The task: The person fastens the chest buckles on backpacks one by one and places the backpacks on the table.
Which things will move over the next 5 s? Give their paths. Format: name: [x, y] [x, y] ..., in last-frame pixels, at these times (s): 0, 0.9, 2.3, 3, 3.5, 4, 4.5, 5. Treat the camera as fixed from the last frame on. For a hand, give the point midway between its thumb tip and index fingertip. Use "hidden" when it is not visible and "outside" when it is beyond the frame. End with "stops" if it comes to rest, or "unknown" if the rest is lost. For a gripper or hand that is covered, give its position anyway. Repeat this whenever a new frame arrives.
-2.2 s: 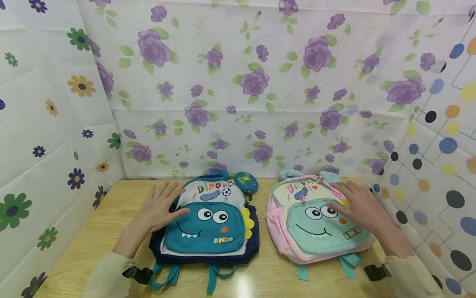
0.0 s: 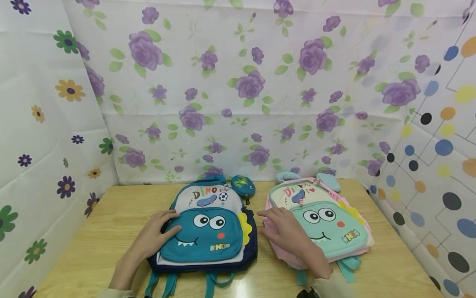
navy and teal dinosaur backpack: [205, 227] [205, 227] [204, 226] [202, 224] [198, 220] [195, 217] [192, 216] [191, 214]
left hand: [181, 218] [183, 218] [168, 212] [168, 201] [166, 189] [168, 180] [170, 173] [175, 172]
right hand: [255, 219] [246, 228] [246, 229] [240, 232] [233, 234] [230, 235] [225, 237] [220, 238]

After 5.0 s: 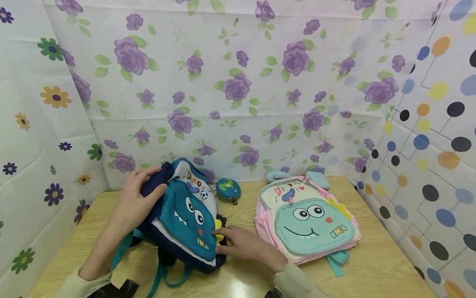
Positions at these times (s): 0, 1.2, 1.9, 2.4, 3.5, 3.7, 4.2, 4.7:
navy and teal dinosaur backpack: [181, 216] [176, 215] [180, 215] [182, 215] [183, 216] [185, 216] [191, 215] [204, 215]
left hand: [164, 174] [183, 169] [191, 169] [193, 171] [192, 182] [194, 185] [198, 193] [211, 199]
right hand: [211, 238] [189, 245] [215, 224] [224, 217] [248, 201] [249, 200] [251, 197] [254, 195]

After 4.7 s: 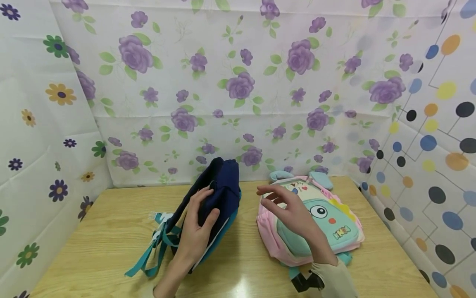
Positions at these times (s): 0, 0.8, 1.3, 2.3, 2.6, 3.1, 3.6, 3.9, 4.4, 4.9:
navy and teal dinosaur backpack: [207, 214] [223, 216] [226, 218] [228, 220] [230, 221] [230, 221] [225, 222] [218, 222] [213, 221] [207, 221]
left hand: [213, 198] [236, 209] [243, 215] [241, 222] [220, 209] [205, 213] [202, 217] [199, 217] [196, 218] [190, 218]
right hand: [257, 194] [259, 190] [255, 199] [262, 207] [263, 207] [264, 208] [261, 213] [257, 218] [251, 223] [242, 231]

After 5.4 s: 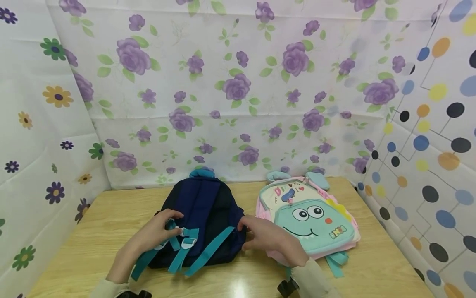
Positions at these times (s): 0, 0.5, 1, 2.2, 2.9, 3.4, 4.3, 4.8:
left hand: [182, 220] [176, 215] [173, 217] [174, 218] [173, 221] [173, 223] [170, 222] [167, 219]
right hand: [237, 236] [232, 222] [216, 221] [189, 228] [184, 232] [183, 231] [187, 228] [193, 224]

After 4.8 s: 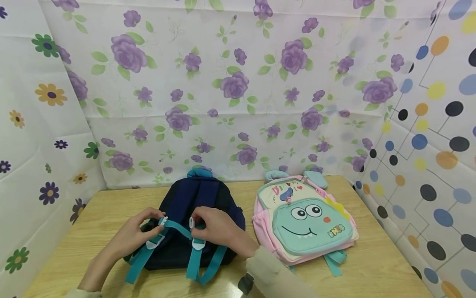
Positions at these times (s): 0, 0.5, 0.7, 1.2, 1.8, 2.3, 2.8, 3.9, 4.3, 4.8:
left hand: [165, 219] [167, 218] [168, 216] [164, 214] [175, 216] [179, 222] [183, 225] [187, 223] stops
right hand: [191, 224] [195, 220] [196, 219] [201, 212] [194, 215] [191, 219] [192, 223] [192, 225] [190, 226] [195, 222]

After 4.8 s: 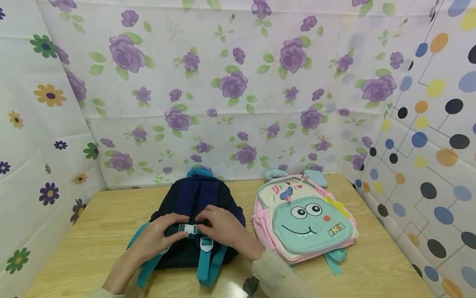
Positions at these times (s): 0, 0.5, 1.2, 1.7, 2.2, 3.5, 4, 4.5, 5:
left hand: [187, 225] [192, 221] [210, 220] [225, 220] [240, 221] [271, 225] [278, 230] stops
right hand: [195, 221] [211, 214] [232, 208] [252, 204] [272, 201] [313, 197] [324, 197] [329, 202] [331, 204]

